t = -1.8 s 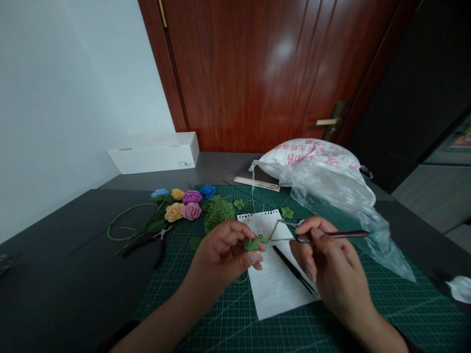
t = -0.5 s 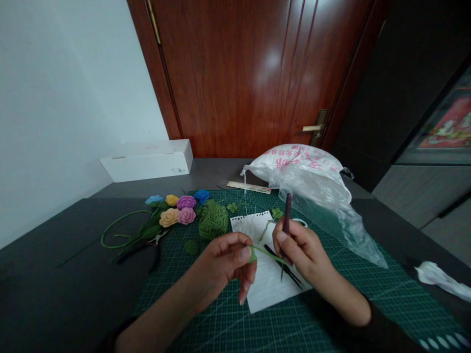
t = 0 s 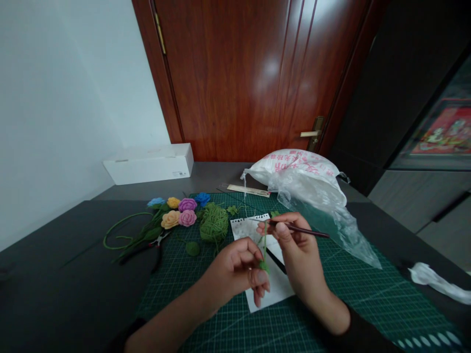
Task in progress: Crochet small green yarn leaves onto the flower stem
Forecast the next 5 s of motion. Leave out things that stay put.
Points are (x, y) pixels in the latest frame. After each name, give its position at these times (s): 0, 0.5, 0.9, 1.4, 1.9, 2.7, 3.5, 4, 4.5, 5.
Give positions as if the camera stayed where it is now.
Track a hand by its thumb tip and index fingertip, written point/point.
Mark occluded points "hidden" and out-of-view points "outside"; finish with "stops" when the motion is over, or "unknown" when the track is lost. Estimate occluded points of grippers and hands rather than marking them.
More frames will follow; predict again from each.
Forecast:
dark-handled crochet hook: (291, 227) (283, 225) (286, 226) (285, 227) (283, 229) (275, 230) (272, 230) (270, 232) (269, 233) (264, 242)
small green crochet piece with working yarn: (263, 265) (267, 258) (259, 256) (252, 235) (251, 243) (248, 249) (256, 262) (255, 252) (249, 250) (246, 259)
left hand: (272, 276)/(260, 265) (262, 271)/(252, 265) (226, 229)/(223, 212) (235, 239)/(248, 225) (243, 236)/(244, 239) (254, 255)/(240, 205) (216, 214)/(239, 226) (246, 239)/(248, 221) (252, 257)/(222, 199) (249, 263)/(216, 198)
right hand: (276, 223)/(275, 224) (277, 220)/(272, 222) (277, 219)/(274, 225) (279, 222)/(278, 226) (280, 222)/(278, 226) (280, 224)/(277, 228) (268, 228)/(260, 238) (269, 226)/(264, 233) (268, 225)/(263, 234) (252, 244)/(249, 246)

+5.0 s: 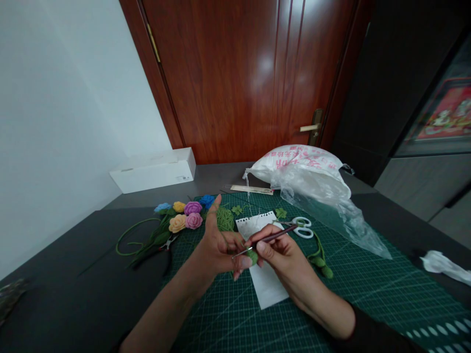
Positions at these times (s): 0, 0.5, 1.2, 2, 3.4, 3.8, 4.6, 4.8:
dark-handled crochet hook: (269, 239) (269, 232) (273, 228) (278, 246) (278, 230) (290, 212) (281, 136) (278, 134)
small green crochet piece with working yarn: (252, 257) (258, 253) (252, 242) (258, 260) (264, 248) (273, 231) (268, 152) (264, 153)
left hand: (255, 261)/(219, 199) (216, 217)/(235, 233) (252, 246)/(238, 206) (259, 270)/(227, 200) (246, 243)/(240, 205) (238, 202)/(239, 180) (242, 143)/(259, 138) (231, 139)/(250, 132)
right hand: (256, 242)/(254, 244) (268, 232)/(265, 235) (267, 228)/(266, 233) (260, 251)/(263, 249) (272, 231)/(269, 232) (282, 211)/(279, 214) (274, 133)/(273, 141) (271, 136)/(273, 141)

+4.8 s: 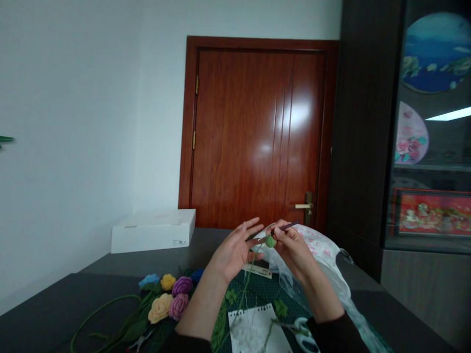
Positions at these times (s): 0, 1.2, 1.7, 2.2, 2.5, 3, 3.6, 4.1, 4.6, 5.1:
dark-handled crochet hook: (280, 228) (291, 228) (286, 229) (284, 228) (284, 228) (285, 229) (286, 227) (286, 227) (298, 231) (294, 235)
small green crochet piece with working yarn: (270, 241) (286, 239) (278, 242) (275, 241) (275, 240) (276, 243) (279, 239) (272, 239) (274, 242) (274, 247)
left hand: (245, 223)/(259, 219) (255, 225)/(266, 226) (250, 221)/(253, 204) (248, 220)/(249, 203) (256, 226)/(256, 209) (242, 216)/(251, 203) (245, 214)/(254, 240) (265, 225)/(259, 204) (281, 244)/(253, 198) (281, 249)/(243, 193)
right hand: (275, 229)/(277, 232) (294, 226)/(291, 228) (285, 229)/(283, 230) (280, 227)/(279, 232) (281, 227)/(280, 233) (283, 229)/(281, 233) (284, 226)/(283, 230) (282, 225)/(278, 229) (286, 230)/(286, 230) (290, 232)/(285, 239)

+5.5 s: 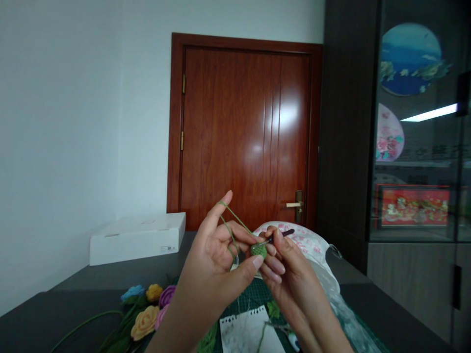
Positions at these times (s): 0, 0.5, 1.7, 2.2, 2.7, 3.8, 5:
dark-handled crochet hook: (276, 237) (276, 238) (318, 259) (299, 242) (298, 241) (314, 244) hidden
small green crochet piece with working yarn: (258, 252) (264, 261) (272, 268) (265, 263) (264, 258) (266, 265) (268, 272)
left hand: (264, 254)/(229, 192) (270, 264)/(239, 199) (276, 270)/(251, 205) (277, 270)/(249, 202) (280, 264)/(250, 208) (268, 267)/(256, 213) (273, 280)/(256, 215)
right hand: (275, 230)/(266, 239) (279, 231)/(269, 240) (308, 256)/(303, 259) (284, 243)/(285, 247) (281, 242)/(284, 243) (298, 246)/(301, 248) unknown

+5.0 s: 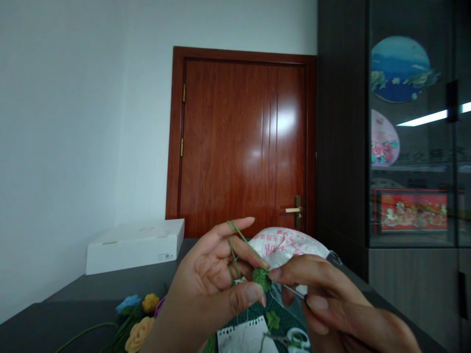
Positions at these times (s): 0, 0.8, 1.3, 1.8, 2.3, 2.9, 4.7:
dark-handled crochet hook: hidden (315, 305) (293, 289) (301, 291) (297, 246) (328, 266) (318, 309)
small green crochet piece with working yarn: (261, 279) (267, 282) (278, 278) (265, 265) (265, 272) (269, 278) (274, 283)
left hand: (266, 287)/(251, 222) (273, 291)/(248, 222) (280, 277)/(250, 220) (269, 264)/(234, 208) (264, 268)/(252, 216) (267, 269)/(267, 224) (286, 291)/(267, 237)

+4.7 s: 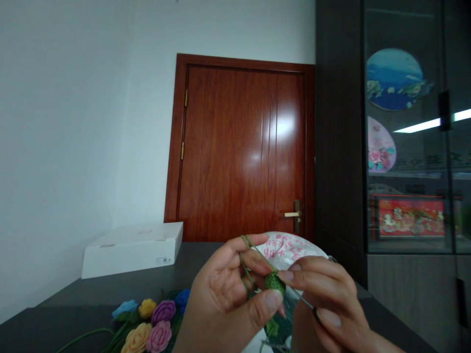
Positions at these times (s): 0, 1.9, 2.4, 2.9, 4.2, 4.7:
dark-handled crochet hook: (316, 313) (322, 312) (293, 300) (334, 305) (340, 286) (304, 257)
small green crochet piece with working yarn: (274, 286) hidden (275, 282) (266, 270) (274, 283) (270, 280)
right hand: (312, 322)/(301, 316) (318, 307)/(321, 319) (291, 298)/(290, 306) (316, 294)/(323, 292) (319, 277)/(318, 277) (297, 256)/(288, 265)

